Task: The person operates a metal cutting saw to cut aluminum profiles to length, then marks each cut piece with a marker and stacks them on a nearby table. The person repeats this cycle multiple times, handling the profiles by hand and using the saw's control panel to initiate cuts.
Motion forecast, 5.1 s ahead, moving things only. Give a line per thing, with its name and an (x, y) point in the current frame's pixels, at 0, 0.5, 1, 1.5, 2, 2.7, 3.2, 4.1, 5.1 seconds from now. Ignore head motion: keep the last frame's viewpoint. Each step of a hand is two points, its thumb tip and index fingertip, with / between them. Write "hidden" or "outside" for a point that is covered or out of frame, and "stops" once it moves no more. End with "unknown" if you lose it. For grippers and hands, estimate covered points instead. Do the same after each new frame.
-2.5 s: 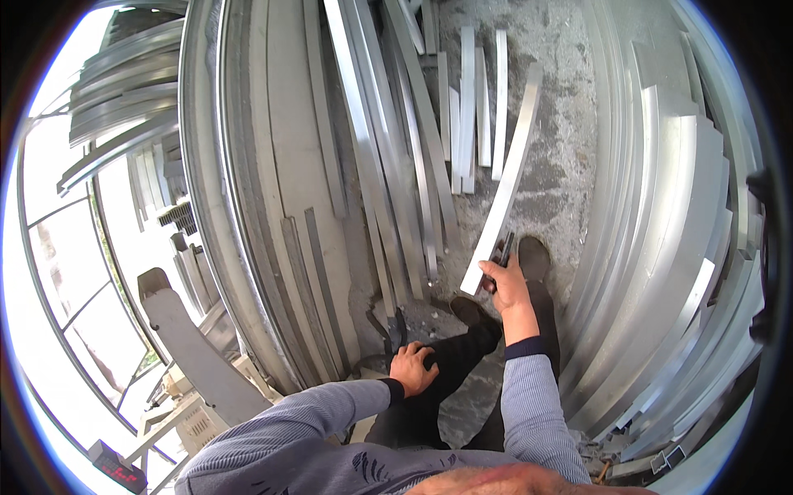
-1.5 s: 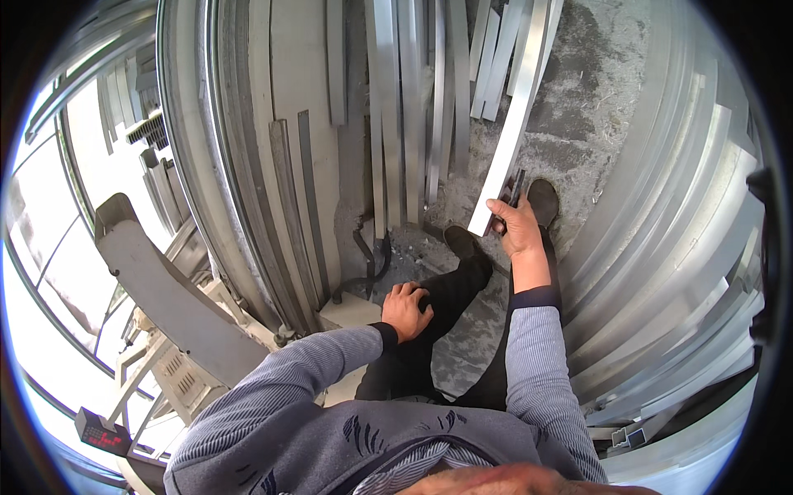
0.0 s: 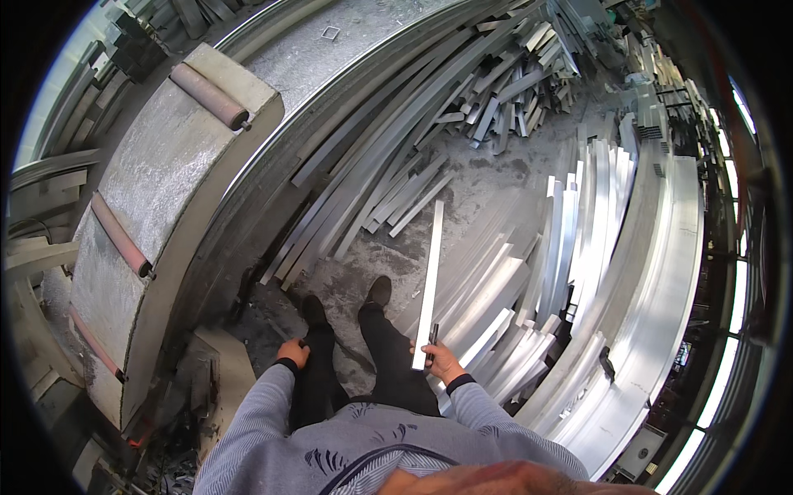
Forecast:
short aluminum square tube: (430, 285) (422, 296) (412, 286) (430, 274) (420, 271) (408, 283) (440, 256) (427, 292) (407, 300)
black marker pen: (434, 337) (421, 348) (421, 328) (426, 318) (432, 308) (428, 316) (458, 302) (453, 331) (434, 342)
long aluminum square tube: (365, 105) (365, 105) (365, 105) (345, 130) (372, 125) (356, 145) (427, 89) (314, 207) (345, 159)
left hand: (308, 347)/(302, 343) (282, 318)/(276, 314) (296, 212)/(288, 220) (291, 182)/(293, 183) (316, 205)/(313, 212) (323, 234)/(302, 219) (432, 135)/(377, 104) (261, 288)/(249, 279) (291, 291)/(278, 282)
right hand: (423, 348)/(417, 339) (410, 356)/(401, 350) (414, 340)/(406, 333) (434, 324)/(420, 320) (427, 320)/(412, 321) (417, 327)/(410, 323) (444, 313)/(431, 308) (442, 344)/(433, 338) (426, 354)/(416, 349)

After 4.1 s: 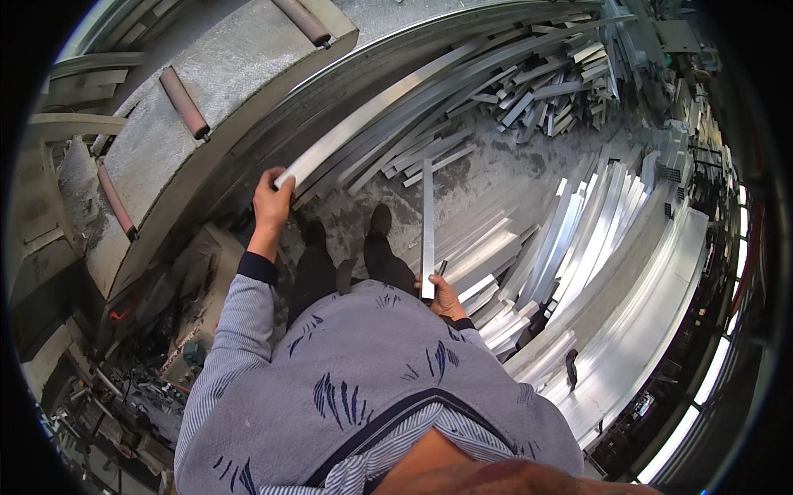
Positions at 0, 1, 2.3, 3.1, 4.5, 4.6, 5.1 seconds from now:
short aluminum square tube: (429, 228) (408, 235) (402, 206) (399, 211) (428, 181) (445, 172) (409, 108)
black marker pen: (442, 269) (423, 279) hidden hidden hidden (413, 236) (392, 177)
long aluminum square tube: (372, 109) (394, 92) hidden hidden hidden hidden hidden
long aluminum square tube: hidden hidden hidden (349, 140) (402, 102) (393, 108) (323, 110)
left hand: (294, 178)/(284, 170) (310, 200)/(300, 189) (299, 162)/(291, 160) (303, 182)/(295, 182) (271, 248)/(258, 242) (264, 262)/(250, 255) (258, 312)/(242, 307)
right hand: (430, 276)/(423, 272) (414, 286)/(405, 282) (409, 250)/(392, 254) (409, 254)/(393, 261) (404, 241)/(392, 227) (401, 239)/(394, 221) (363, 203)/(358, 171)

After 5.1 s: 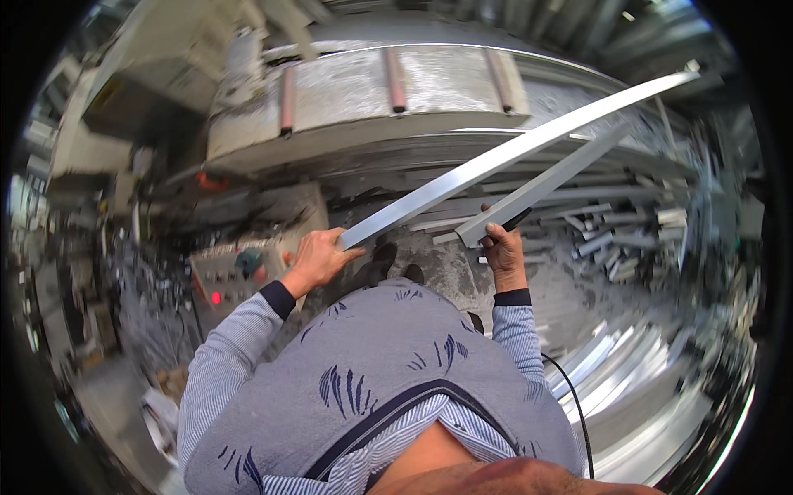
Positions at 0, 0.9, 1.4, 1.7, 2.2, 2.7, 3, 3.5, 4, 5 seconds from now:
short aluminum square tube: (548, 182) (493, 204) (379, 259) (332, 223) (296, 243) (202, 311) (132, 257) (118, 193) (132, 169) (127, 170)
black marker pen: (514, 222) (453, 237) (353, 285) (312, 257) (281, 274) (195, 310) (132, 269) (115, 228) (154, 254) (175, 276)
long aluminum square tube: (514, 148) (232, 259) (147, 271) (129, 225) (163, 141) (196, 119) (151, 144) (114, 170) (114, 170) (121, 165)
left hand: (362, 253)/(346, 244) (218, 340)/(205, 332) (140, 308)/(133, 297) (113, 264)/(108, 252) (103, 198)/(99, 189) (119, 174)/(115, 168) (114, 184)/(114, 174) (113, 226)/(116, 207) (111, 192)/(108, 184) (131, 166)/(128, 152)
right hand: (489, 226)/(492, 206) (424, 238)/(430, 221) (335, 277)/(344, 269) (293, 249)/(303, 234) (265, 262)/(280, 247) (190, 297)/(197, 298) (125, 262)/(134, 259) (110, 238)/(114, 229) (148, 259)/(155, 249) (170, 279)/(178, 272)

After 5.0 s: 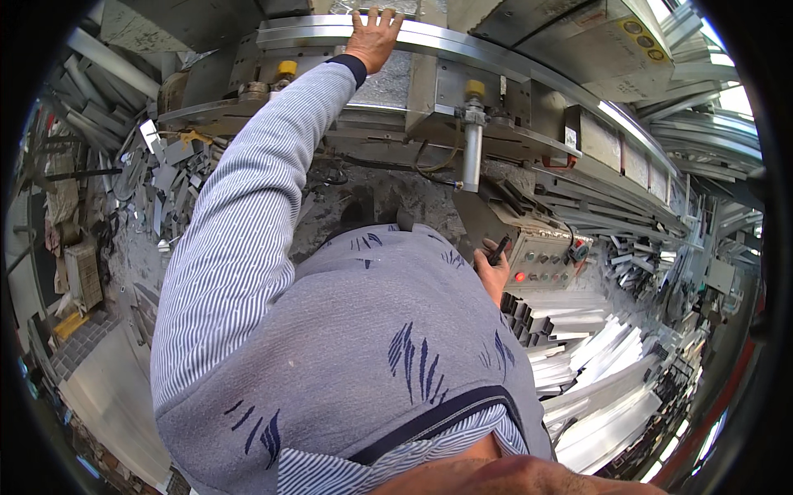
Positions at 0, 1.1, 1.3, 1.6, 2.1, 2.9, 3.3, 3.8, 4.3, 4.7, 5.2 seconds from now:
short aluminum square tube: (365, 36) (376, 34) (375, 32) (374, 31) (381, 30) (388, 32) (382, 33) (385, 32) (382, 35) stops
black marker pen: (499, 250) (496, 248) (495, 246) (495, 243) hidden hidden hidden hidden (554, 286) (556, 282) (551, 269)
right hand: (477, 250)/(484, 241) (476, 251)/(484, 241) (475, 248)/(482, 239) (475, 245)/(481, 235) (481, 254)/(488, 243) (494, 246)/(501, 234) (490, 244)/(493, 233) (500, 251)/(506, 241) (539, 275)/(540, 275) (540, 275)/(542, 274) (537, 270)/(543, 269)

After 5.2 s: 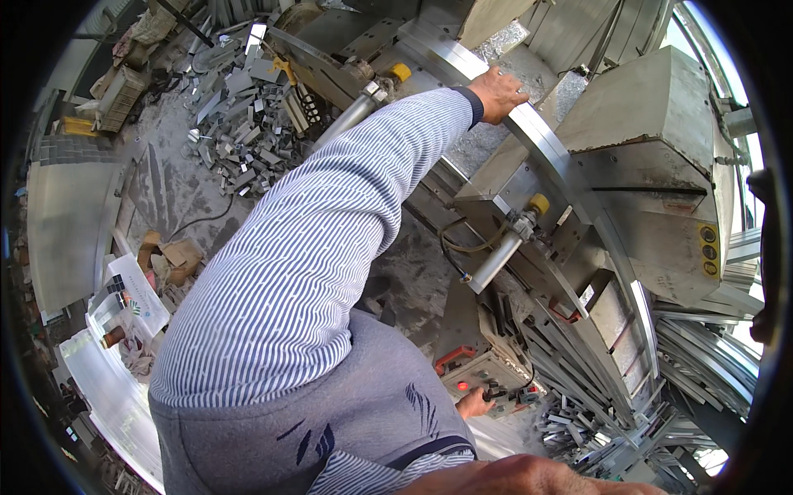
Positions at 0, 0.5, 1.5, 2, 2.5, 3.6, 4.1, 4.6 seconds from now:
short aluminum square tube: (496, 100) (508, 105) (527, 117) (542, 150) (511, 148) stops
black marker pen: (494, 395) (484, 399) (455, 417) (441, 426) (494, 407) (497, 396) stops
long aluminum square tube: (580, 183) (586, 187) (599, 213) (596, 216) (535, 109) stops
left hand: (501, 108)/(520, 97) (496, 111)/(517, 96) (497, 107)/(516, 95) (491, 111)/(512, 86) (353, 264)/(357, 250) (354, 266)/(355, 257) (349, 272)/(350, 262) (331, 273)/(331, 259)
right hand: (481, 388)/(487, 390) (474, 390)/(476, 394) (472, 391)/(473, 400) (459, 429)/(451, 426) (487, 405)/(501, 407) (488, 403)/(491, 403) (489, 402)/(492, 402) (488, 401)/(501, 397)

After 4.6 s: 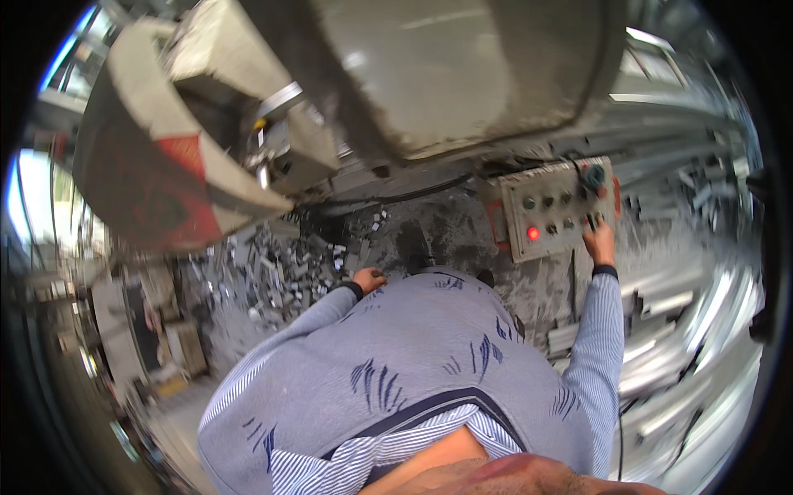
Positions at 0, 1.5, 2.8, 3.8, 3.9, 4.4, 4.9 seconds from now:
black marker pen: (592, 223) (599, 225) (595, 225) (597, 222) (595, 223) (577, 242) (556, 228)
left hand: (385, 280)/(380, 273) (392, 288)/(387, 283) (393, 292)/(388, 286) (394, 293)/(390, 288) (396, 294)/(392, 289) (391, 304)/(389, 301) unknown
right hand: (589, 228)/(597, 214) (595, 234)/(605, 213) (592, 236)/(604, 213) (594, 232)/(599, 216) (592, 231)/(602, 211) (566, 241)/(567, 244) (546, 229)/(546, 232)

